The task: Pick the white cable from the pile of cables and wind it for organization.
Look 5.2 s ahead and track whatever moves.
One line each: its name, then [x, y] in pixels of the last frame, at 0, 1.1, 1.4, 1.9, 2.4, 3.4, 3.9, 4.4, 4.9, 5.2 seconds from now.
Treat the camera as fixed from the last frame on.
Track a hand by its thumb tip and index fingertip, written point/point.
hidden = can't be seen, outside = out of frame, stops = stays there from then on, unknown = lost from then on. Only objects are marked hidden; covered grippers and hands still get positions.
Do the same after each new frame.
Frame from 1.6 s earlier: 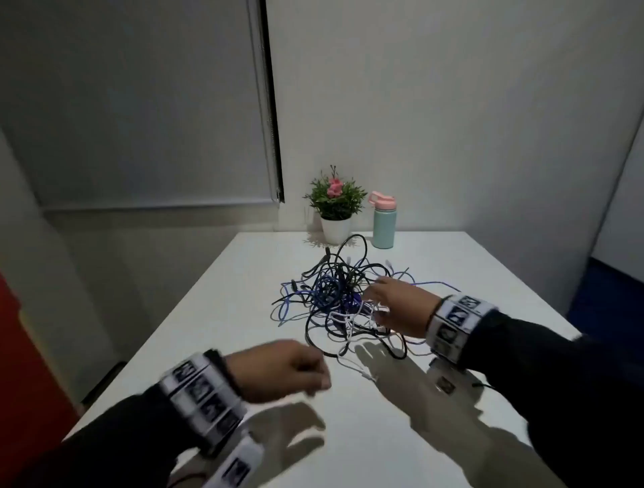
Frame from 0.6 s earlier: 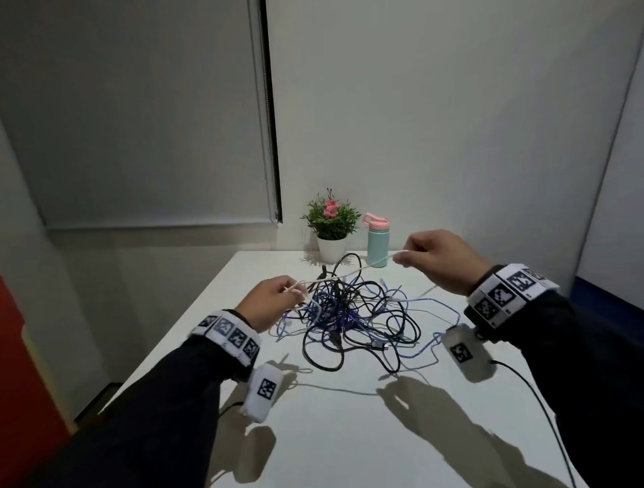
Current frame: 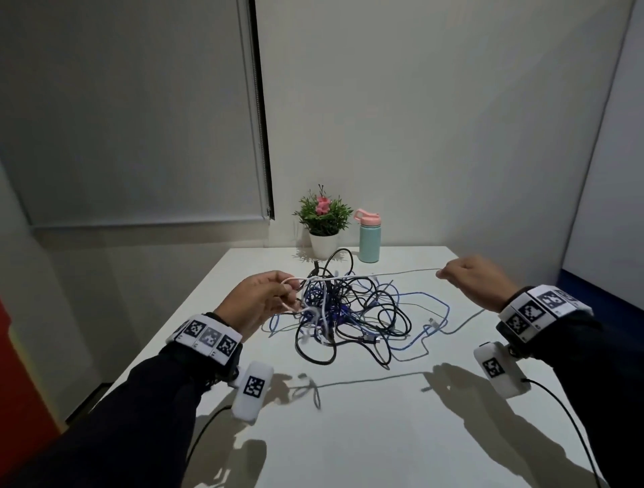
white cable: [337, 287] [354, 311] [343, 311] [365, 294] [376, 287] [350, 325] [350, 325] [348, 307] [346, 317] [347, 318]
left hand: [287, 288]/[297, 288] [351, 286]/[352, 296] [336, 311]/[318, 327] [310, 309]/[298, 327] [304, 285]/[302, 306] [338, 306]/[330, 314] [342, 297]/[335, 309] [310, 277]/[314, 289] [316, 265]/[321, 279] [339, 276]/[351, 299]
right hand: [437, 269]/[442, 288] [361, 305]/[359, 304] [373, 283]/[379, 293] [448, 238]/[452, 250] [487, 229]/[482, 245] [368, 298]/[352, 273] [348, 307]/[357, 322] [404, 248]/[395, 261] [372, 303]/[366, 272] [359, 288]/[369, 304]

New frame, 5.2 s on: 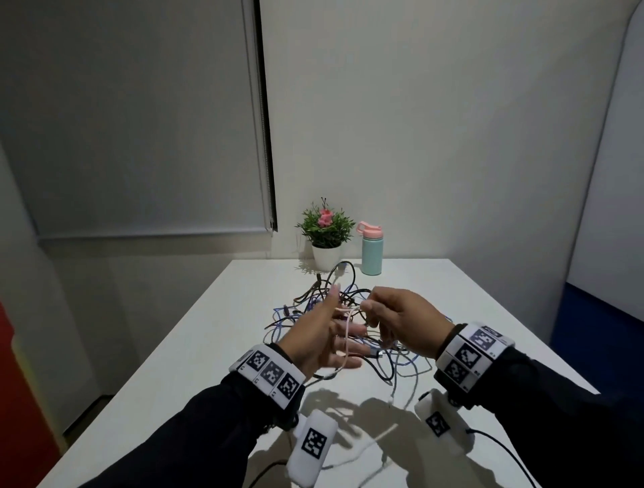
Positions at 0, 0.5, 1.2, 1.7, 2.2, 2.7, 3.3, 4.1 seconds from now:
white cable: [349, 332] [377, 332] [362, 319] [374, 287] [336, 313] [328, 311] [322, 296] [345, 308]
left hand: [341, 290]/[353, 313] [300, 302]/[312, 306] [336, 300]/[316, 288] [328, 273]/[329, 294] [327, 285]/[335, 262] [326, 253]/[337, 241] [306, 234]/[319, 222] [342, 285]/[326, 310]
right hand: [361, 302]/[371, 319] [448, 292]/[447, 301] [363, 302]/[365, 310] [402, 285]/[402, 293] [342, 323]/[347, 335] [332, 374]/[338, 383] [334, 359]/[341, 365] [345, 299]/[352, 311]

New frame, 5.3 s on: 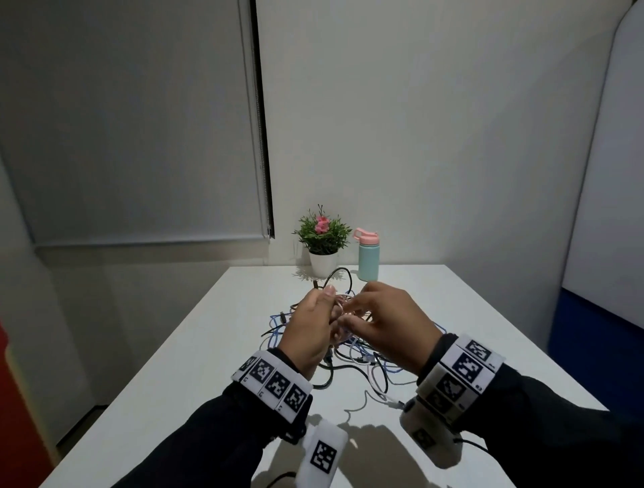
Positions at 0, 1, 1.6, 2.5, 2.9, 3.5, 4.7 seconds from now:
white cable: [338, 317] [337, 316] [337, 302] [352, 328] [354, 325] [352, 324] [350, 310]
left hand: [331, 287]/[342, 305] [319, 289]/[323, 310] [317, 277]/[322, 294] [340, 302]/[347, 315] [336, 300]/[340, 317] [348, 299]/[350, 319] [338, 285]/[348, 306]
right hand: [342, 316]/[340, 312] [372, 291]/[387, 303] [387, 268]/[396, 281] [350, 302]/[346, 302] [363, 300]/[359, 297] [344, 327]/[347, 331] [355, 313]/[353, 297]

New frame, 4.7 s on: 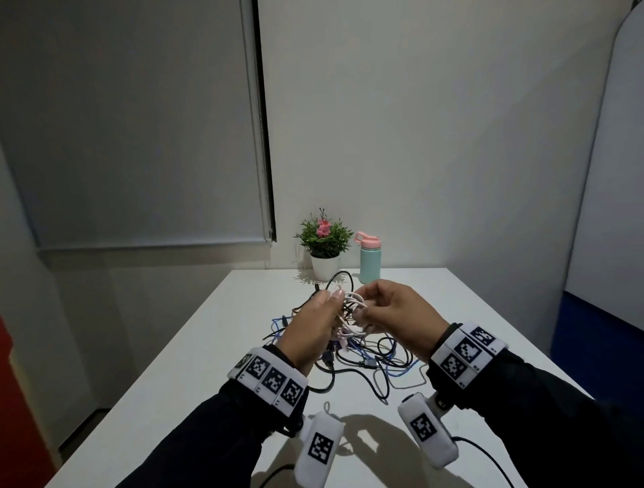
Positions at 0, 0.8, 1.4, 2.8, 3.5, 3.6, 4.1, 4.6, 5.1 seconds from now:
white cable: [351, 314] [357, 307] [368, 311] [344, 302] [355, 300] [357, 303] [358, 299] [356, 312] [335, 383]
left hand: [339, 289]/[349, 310] [339, 290]/[350, 303] [356, 293]/[359, 310] [320, 281]/[331, 299] [337, 280]/[351, 293] [344, 284]/[355, 296] [341, 279]/[350, 290] [342, 290]/[350, 300] [327, 359]/[331, 368]
right hand: [356, 316]/[354, 301] [360, 297]/[358, 298] [364, 308]/[363, 311] [359, 305]/[365, 308] [348, 310]/[345, 314] [349, 308]/[348, 308] [361, 307]/[354, 305] [358, 307]/[354, 299] [381, 350]/[396, 363]

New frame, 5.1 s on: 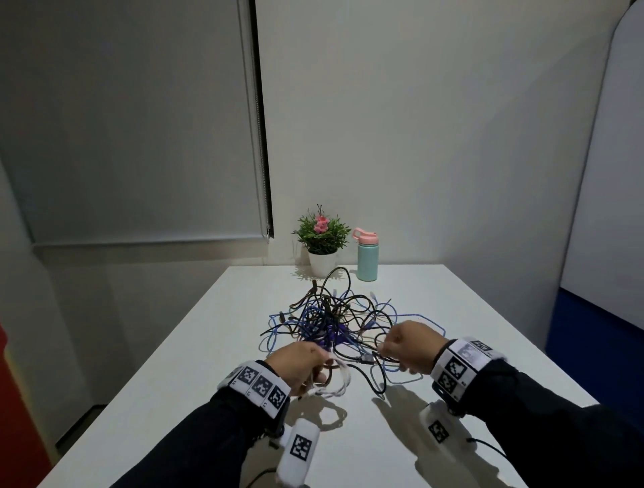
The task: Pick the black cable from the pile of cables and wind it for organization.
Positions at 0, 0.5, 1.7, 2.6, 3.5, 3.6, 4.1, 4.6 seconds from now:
white cable: [332, 377] [319, 422] stops
black cable: [347, 327] [345, 316] [355, 275] [399, 256] [364, 254] [380, 274] [385, 232] [377, 316]
left hand: [325, 354]/[328, 363] [326, 349]/[318, 341] [327, 251]/[327, 260] [374, 228]/[372, 235] [327, 218]/[335, 213] [355, 239]/[360, 230] [299, 245]/[307, 254] [369, 279]/[339, 312]
right hand: [378, 345]/[393, 358] [377, 303]/[372, 308] [411, 238]/[408, 207] [371, 254]/[371, 224] [453, 231]/[464, 196] [393, 251]/[398, 198] [462, 213]/[452, 226] [367, 269]/[371, 289]

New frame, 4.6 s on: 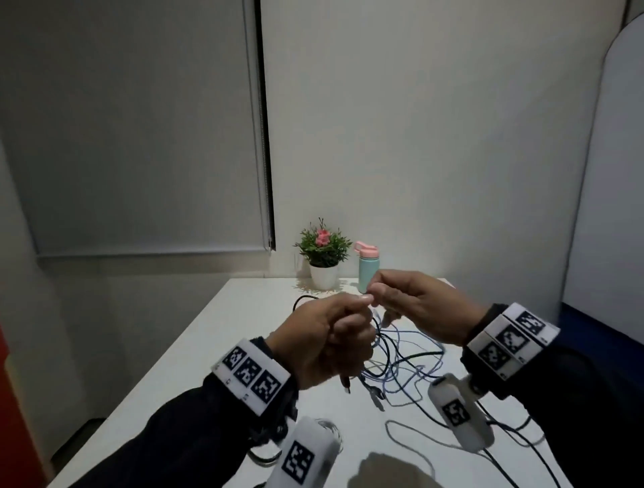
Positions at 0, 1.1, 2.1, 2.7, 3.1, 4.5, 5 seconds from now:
black cable: [377, 332] [367, 305] [332, 304] [322, 285] [343, 294] [342, 267] [319, 281]
left hand: [370, 294]/[340, 327] [353, 272]/[374, 309] [327, 250]/[330, 235] [321, 230]/[328, 222] [359, 283]/[380, 303] [315, 240]/[337, 253] [307, 239]/[327, 236]
right hand: [368, 284]/[372, 304] [359, 275]/[369, 294] [336, 340]/[341, 342] [338, 337]/[344, 341] [366, 290]/[359, 284] [374, 280]/[380, 289] [358, 328]/[364, 333]

